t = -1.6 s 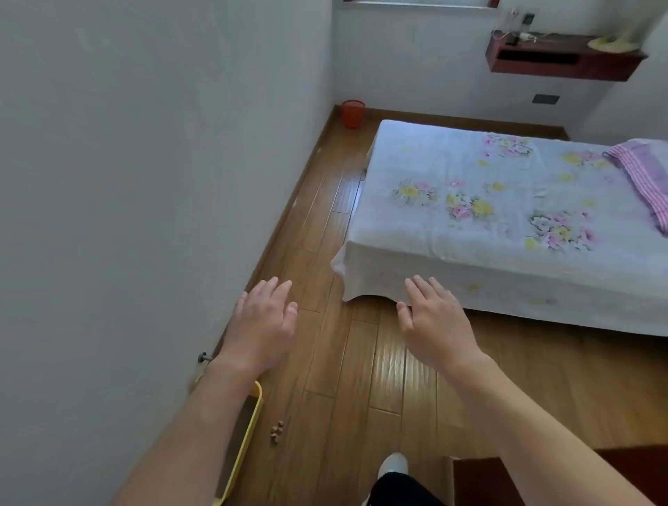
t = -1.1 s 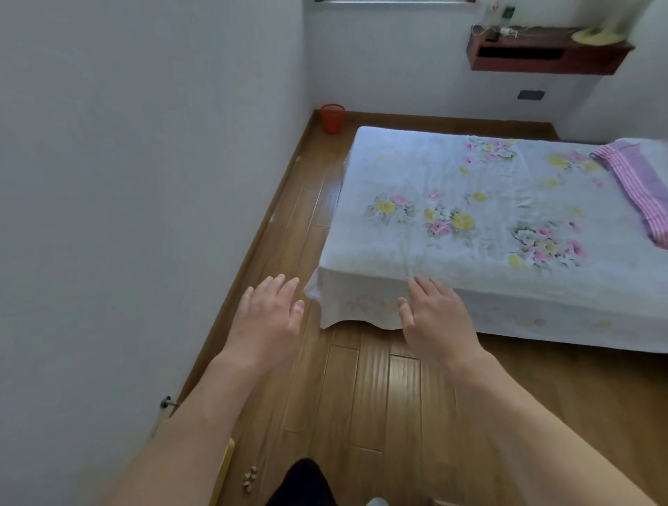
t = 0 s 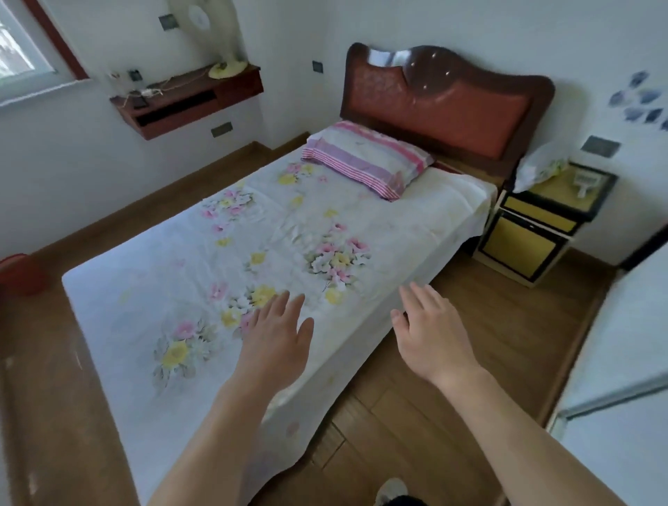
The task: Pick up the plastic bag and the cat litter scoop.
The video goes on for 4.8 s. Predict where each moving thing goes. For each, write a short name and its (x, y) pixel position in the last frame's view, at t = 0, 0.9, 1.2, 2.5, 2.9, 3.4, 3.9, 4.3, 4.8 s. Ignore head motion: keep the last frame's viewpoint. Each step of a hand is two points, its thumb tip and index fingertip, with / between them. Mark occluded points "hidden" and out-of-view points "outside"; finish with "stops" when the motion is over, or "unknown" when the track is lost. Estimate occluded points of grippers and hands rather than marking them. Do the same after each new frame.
translucent smiley-face plastic bag: (541, 167) (541, 167) (541, 167) (541, 167) (541, 167) (543, 171) (551, 157) (564, 123) (553, 103)
light blue litter scoop: (586, 182) (586, 182) (586, 182) (586, 182) (586, 182) (585, 182) (594, 166) (611, 131) (609, 99)
left hand: (309, 314)/(302, 287) (472, 158)/(474, 153) (513, 141)/(514, 137) (550, 148)/(544, 144) (544, 169)/(535, 164) (541, 172)/(540, 168) (549, 155)/(549, 151) (561, 121)/(560, 115) (550, 97)/(543, 89)
right hand: (395, 308)/(402, 282) (525, 172)/(535, 167) (557, 155)/(566, 153) (591, 158)/(591, 166) (579, 185)/(581, 192) (577, 190)/(580, 194) (585, 175)/(586, 178) (599, 142)/(602, 145) (606, 113)/(611, 117)

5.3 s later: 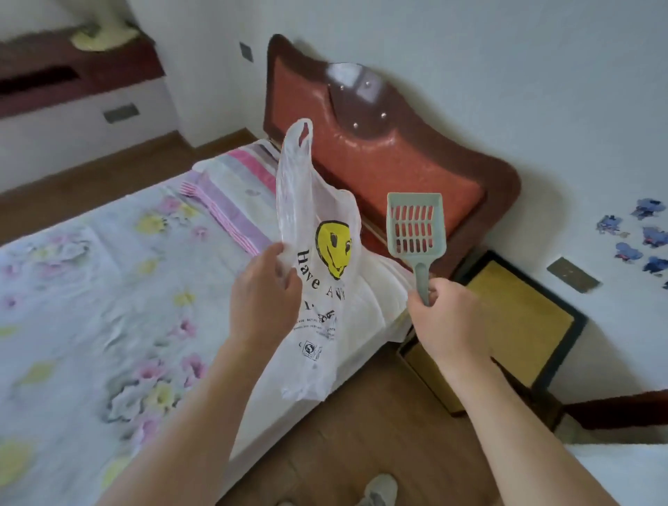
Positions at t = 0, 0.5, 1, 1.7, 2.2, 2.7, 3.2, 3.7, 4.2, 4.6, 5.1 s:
translucent smiley-face plastic bag: (317, 267) outside outside hidden hidden hidden hidden hidden hidden hidden hidden
light blue litter scoop: (417, 237) (124, 254) outside hidden hidden hidden hidden hidden hidden hidden outside
left hand: (291, 268)/(282, 240) outside outside unknown
right hand: (409, 289)/(418, 307) (141, 310)/(159, 327) outside unknown

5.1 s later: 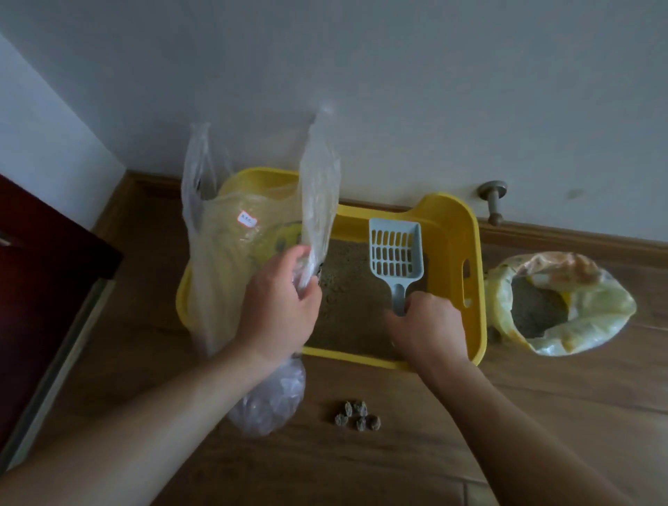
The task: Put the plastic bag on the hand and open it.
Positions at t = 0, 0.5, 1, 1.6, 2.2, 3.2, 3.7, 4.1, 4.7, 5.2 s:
translucent smiley-face plastic bag: (259, 266) (276, 262) (273, 262) (257, 277) (58, 434) (103, 434) (150, 491) (218, 472) (218, 454) (225, 455)
light blue litter scoop: (397, 260) (399, 266) (392, 285) stops
left hand: (312, 276)/(307, 246) (336, 277)/(334, 250) (333, 277)/(332, 251) (285, 276)/(275, 230) (40, 470)/(49, 391) outside (154, 371)/(208, 335) (213, 357)/(204, 361) (191, 328)/(160, 361) (185, 364)/(159, 393)
right hand: (389, 307)/(399, 314) (395, 302)/(402, 303) (394, 291)/(405, 297) (345, 227)/(377, 207) (127, 331)/(95, 214) (133, 347)/(153, 353) (192, 403)/(209, 410) (238, 396)/(257, 408) (246, 401)/(241, 400) (275, 408)/(263, 363)

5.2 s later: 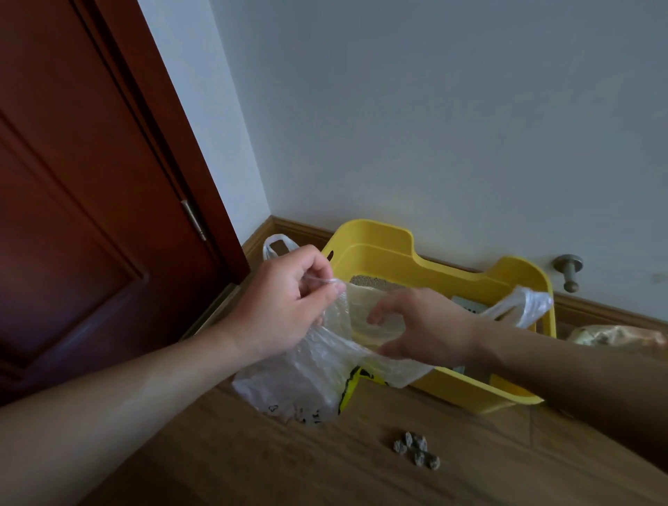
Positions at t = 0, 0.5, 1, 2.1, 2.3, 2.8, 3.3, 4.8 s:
translucent smiley-face plastic bag: (339, 360) (363, 385) (370, 388) (395, 417) (392, 426) (378, 432) (389, 434) (381, 446)
left hand: (338, 282)/(326, 288) (343, 313)/(363, 291) (397, 326)/(354, 330) (348, 400)/(366, 364) (331, 412)/(364, 353) (297, 441)/(333, 352) (331, 387)/(342, 377) (332, 401)/(343, 402)
right hand: (373, 348)/(367, 321) (395, 337)/(373, 322) (397, 336)/(378, 309) (413, 445)/(393, 342) (427, 459)/(406, 353) (450, 476)/(421, 377) (414, 434)/(414, 375) (414, 419)/(405, 410)

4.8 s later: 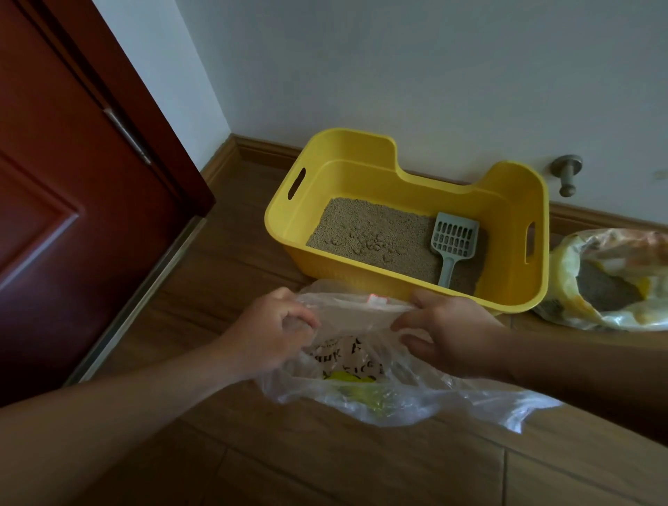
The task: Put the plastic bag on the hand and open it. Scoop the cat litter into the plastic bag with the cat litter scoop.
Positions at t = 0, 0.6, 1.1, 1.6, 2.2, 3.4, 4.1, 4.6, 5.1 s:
translucent smiley-face plastic bag: (365, 365) (369, 371) (349, 361) (353, 356) (360, 356) (382, 348) (397, 322) (395, 316) (399, 327)
light blue litter scoop: (453, 242) (453, 242) (453, 242) (453, 242) (453, 242) (453, 242) (453, 240) (438, 222) (408, 212)
left hand: (312, 326)/(323, 326) (291, 337)/(302, 357) (287, 391)/(301, 301) (289, 372)/(310, 295) (294, 342)/(313, 268) (353, 298)/(350, 250) (356, 281)/(354, 241) (358, 275)/(356, 233) (358, 277)/(362, 224)
right hand: (399, 337)/(389, 329) (415, 368)/(410, 329) (440, 400)/(414, 305) (444, 407)/(415, 288) (409, 395)/(389, 281) (429, 255)/(451, 229) (430, 270)/(462, 250) (435, 264)/(449, 248) (425, 256)/(425, 249)

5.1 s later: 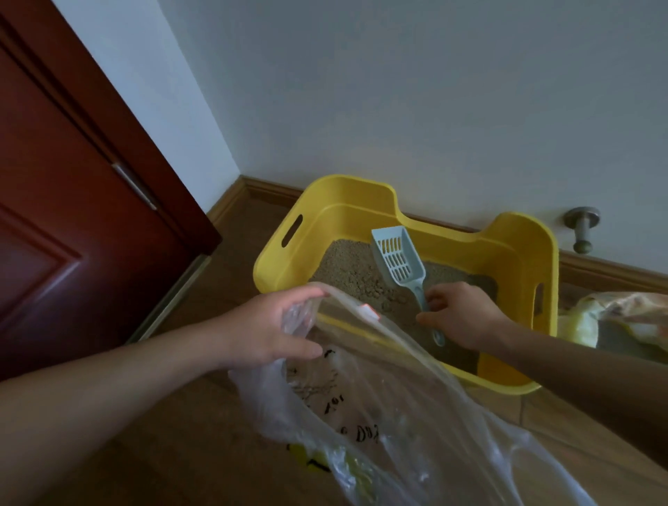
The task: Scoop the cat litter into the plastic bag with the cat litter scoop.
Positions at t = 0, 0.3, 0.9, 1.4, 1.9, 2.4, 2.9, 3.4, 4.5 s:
translucent smiley-face plastic bag: (371, 412) (373, 409) (363, 409) (347, 401) (331, 382) (318, 374) (322, 375) (334, 387) (357, 413)
light blue litter scoop: (402, 265) (413, 281) (445, 322) (419, 320) (368, 301) (330, 284) (332, 284) (348, 281) (375, 282)
clumps of cat litter: (369, 287) (369, 287) (369, 287) (369, 287) (353, 285) (324, 284) (323, 283) (342, 282) (364, 278)
left hand: (328, 351)/(340, 289) (324, 348)/(345, 291) (315, 359)/(333, 300) (295, 354)/(314, 300) (288, 347)/(303, 299) (286, 345)/(304, 289) (287, 343)/(302, 289) (289, 346)/(304, 289) (278, 362)/(304, 294)
right hand: (418, 315)/(419, 306) (450, 316)/(448, 312) (483, 313)/(487, 311) (451, 319)/(453, 318) (400, 306)/(404, 309) (363, 287)/(364, 288) (371, 290)/(367, 292) (392, 291)/(386, 293) (437, 295)/(418, 289)

